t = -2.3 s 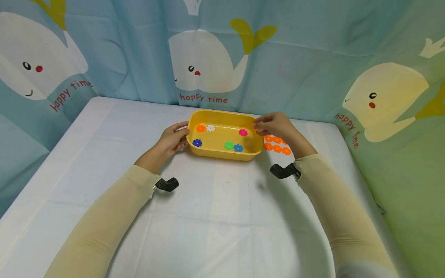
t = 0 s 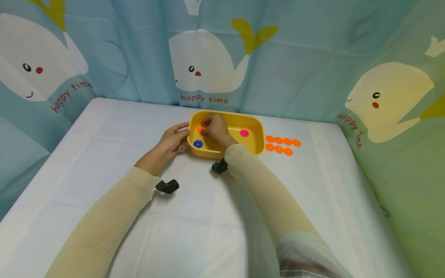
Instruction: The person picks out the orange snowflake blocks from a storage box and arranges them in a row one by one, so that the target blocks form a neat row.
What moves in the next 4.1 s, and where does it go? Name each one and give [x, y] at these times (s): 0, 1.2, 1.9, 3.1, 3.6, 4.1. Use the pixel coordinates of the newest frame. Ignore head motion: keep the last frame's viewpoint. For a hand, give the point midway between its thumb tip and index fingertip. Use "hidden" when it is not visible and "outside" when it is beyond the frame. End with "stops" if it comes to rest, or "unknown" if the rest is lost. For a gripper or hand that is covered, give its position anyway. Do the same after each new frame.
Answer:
orange snowflake block: [201, 130] [200, 130] [200, 132] [211, 136] [223, 137] [233, 137]
right hand: [210, 128] [209, 129] [210, 129] [220, 134] [232, 135] [242, 137]

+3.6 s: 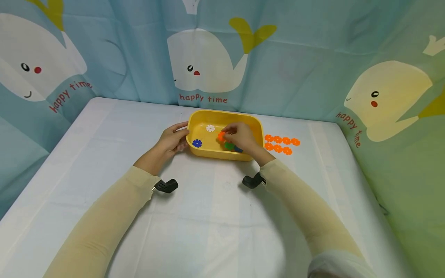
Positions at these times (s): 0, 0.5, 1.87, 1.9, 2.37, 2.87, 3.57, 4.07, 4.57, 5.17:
orange snowflake block: [222, 137] [232, 136] [255, 136] [256, 136] [267, 137] [276, 138] [292, 144] [297, 148] stops
right hand: [231, 135] [241, 136] [267, 134] [268, 134] [278, 135] [288, 136] [304, 142] [309, 146] stops

